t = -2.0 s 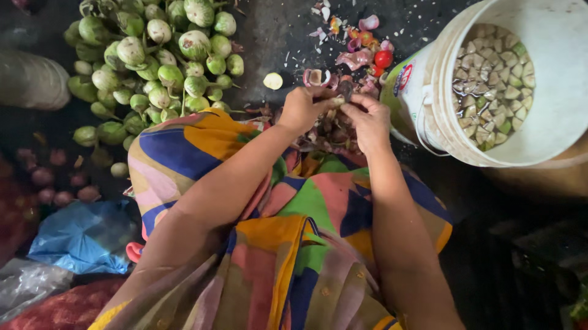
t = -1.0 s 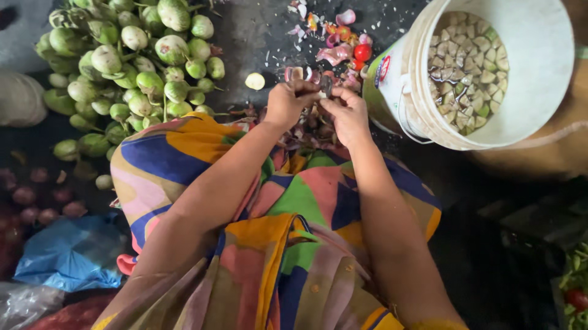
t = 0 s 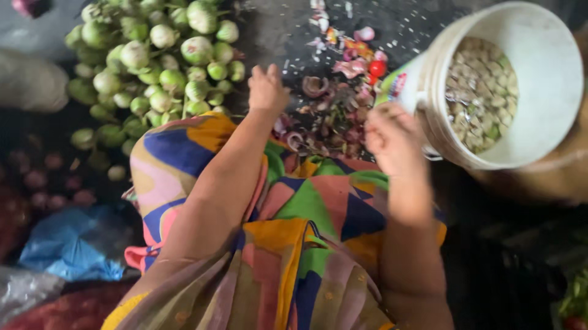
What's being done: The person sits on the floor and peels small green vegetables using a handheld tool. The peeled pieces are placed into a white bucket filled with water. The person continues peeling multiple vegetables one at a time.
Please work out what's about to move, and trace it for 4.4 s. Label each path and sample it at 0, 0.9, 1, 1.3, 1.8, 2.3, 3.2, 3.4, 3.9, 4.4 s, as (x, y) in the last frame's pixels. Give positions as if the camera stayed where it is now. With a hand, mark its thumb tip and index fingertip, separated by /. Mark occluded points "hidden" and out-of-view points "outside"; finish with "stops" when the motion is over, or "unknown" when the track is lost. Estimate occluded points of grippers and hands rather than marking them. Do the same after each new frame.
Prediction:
green eggplant half: (291, 93) (328, 105) (328, 105) (330, 110) (332, 106) (326, 107) (337, 103) (336, 104) (325, 116) (334, 112)
left hand: (290, 89)/(277, 68) (324, 109)/(327, 100) (325, 109)/(328, 99) (325, 120)/(323, 101) (326, 110)/(329, 95) (324, 106)/(323, 104) (328, 110)/(331, 98) (328, 111)/(329, 100) (323, 111)/(319, 118) (329, 116)/(330, 111)
right hand: (377, 116)/(380, 116) (334, 118)/(336, 104) (335, 118)/(336, 105) (337, 118)/(343, 104) (340, 113)/(344, 102) (333, 110)/(333, 107) (341, 111)/(343, 104) (339, 109)/(341, 105) (332, 114)/(329, 118) (334, 123)/(336, 109)

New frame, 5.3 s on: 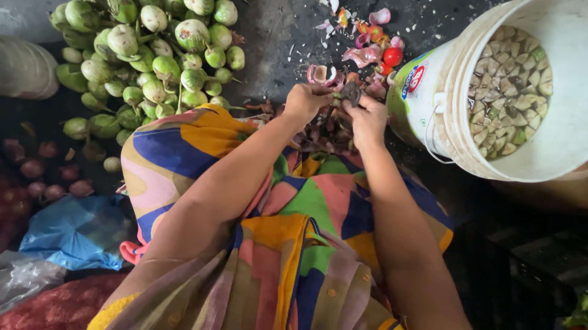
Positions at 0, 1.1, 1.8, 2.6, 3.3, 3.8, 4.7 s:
left hand: (334, 97)/(334, 94) (342, 97)/(342, 89) (353, 123)/(352, 116) (336, 111)/(334, 90) (335, 102)/(336, 91) (330, 100)/(329, 103) (335, 97)/(337, 90)
right hand: (345, 103)/(344, 98) (352, 100)/(354, 91) (362, 106)/(354, 108) (347, 111)/(347, 100) (346, 103)/(346, 100) (337, 106)/(333, 104) (347, 102)/(348, 95)

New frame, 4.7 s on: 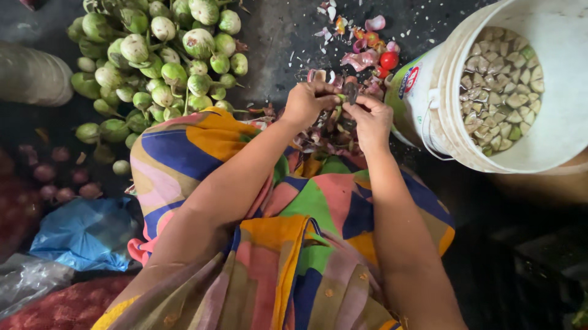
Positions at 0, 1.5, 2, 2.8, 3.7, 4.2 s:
green eggplant half: (342, 98) (345, 105) (436, 102) hidden hidden hidden
left hand: (335, 101)/(337, 94) (341, 102)/(337, 97) (272, 62)/(267, 56) (303, 113)/(301, 97) (308, 111)/(312, 90) (313, 106)/(316, 90)
right hand: (347, 105)/(347, 99) (348, 107)/(345, 98) (415, 96)/(420, 90) (321, 108)/(319, 101) (371, 77)/(415, 59) (346, 75)/(364, 65)

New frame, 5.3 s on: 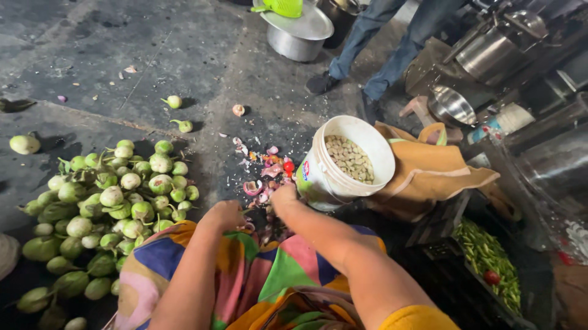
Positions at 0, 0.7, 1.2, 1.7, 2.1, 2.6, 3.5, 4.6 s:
left hand: (248, 227)/(237, 217) (245, 215)/(232, 200) (277, 261)/(278, 256) (285, 292)/(289, 286) (260, 305)/(267, 296) (265, 231)/(258, 212) (258, 233)/(258, 212) (263, 231)/(259, 214)
right hand: (269, 194)/(269, 193) (252, 197)/(254, 191) (293, 233)/(286, 223) (545, 215)/outside (303, 238)/(296, 214) (313, 212)/(310, 209) (271, 222)/(269, 217) (270, 229)/(266, 214)

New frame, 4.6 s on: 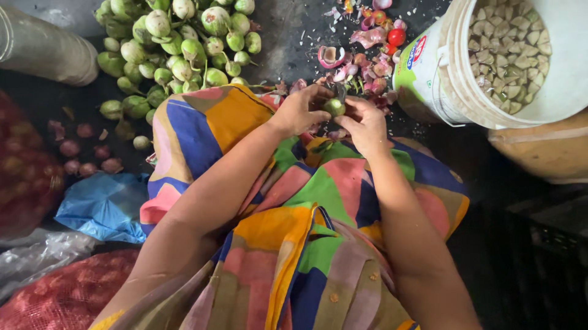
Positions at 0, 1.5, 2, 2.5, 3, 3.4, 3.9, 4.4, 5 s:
small round green eggplant: (334, 107) (382, 83) (342, 100) (340, 99) (335, 96) (334, 73) (344, 93) (339, 94) (338, 94)
left hand: (328, 117)/(331, 94) (307, 73)/(310, 59) (336, 110)/(334, 94) (334, 106)/(335, 89) (336, 92)/(338, 91) (336, 70)/(337, 65) (335, 86)/(336, 73) (335, 101)/(333, 84) (339, 98)/(340, 92)
right hand: (338, 118)/(341, 97) (388, 88)/(391, 65) (343, 107)/(345, 92) (347, 104)/(346, 96) (341, 99)/(342, 94) (356, 83)/(357, 70) (344, 99)/(345, 94) (342, 98)/(346, 91) (340, 96)/(339, 91)

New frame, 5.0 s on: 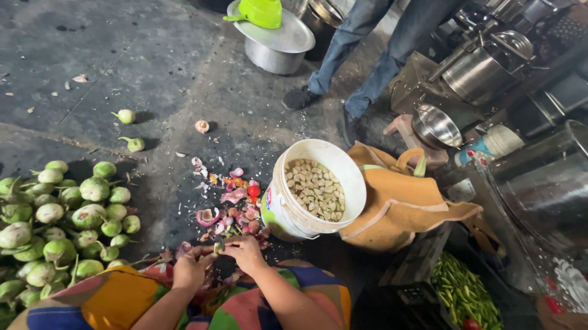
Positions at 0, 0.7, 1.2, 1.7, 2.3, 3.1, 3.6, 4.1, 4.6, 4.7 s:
small round green eggplant: (218, 248) (219, 249) (221, 249) (221, 249) (217, 255) (215, 252) (214, 265) (221, 253) stops
left hand: (219, 251)/(219, 246) (217, 245)/(218, 248) (219, 253)/(218, 253) (217, 253)/(214, 246) (219, 255)/(214, 253) (213, 253)/(211, 250) (220, 270)/(224, 259) (220, 263)/(218, 252) (216, 260)/(213, 250) (214, 259)/(213, 250)
right hand: (219, 249)/(218, 246) (217, 252)/(209, 251) (228, 252)/(225, 246) (229, 252)/(227, 248) (226, 251)/(222, 247) (217, 254)/(215, 249) (226, 253)/(223, 255) (231, 255)/(228, 250) (228, 257)/(226, 250) (226, 257)/(224, 251)

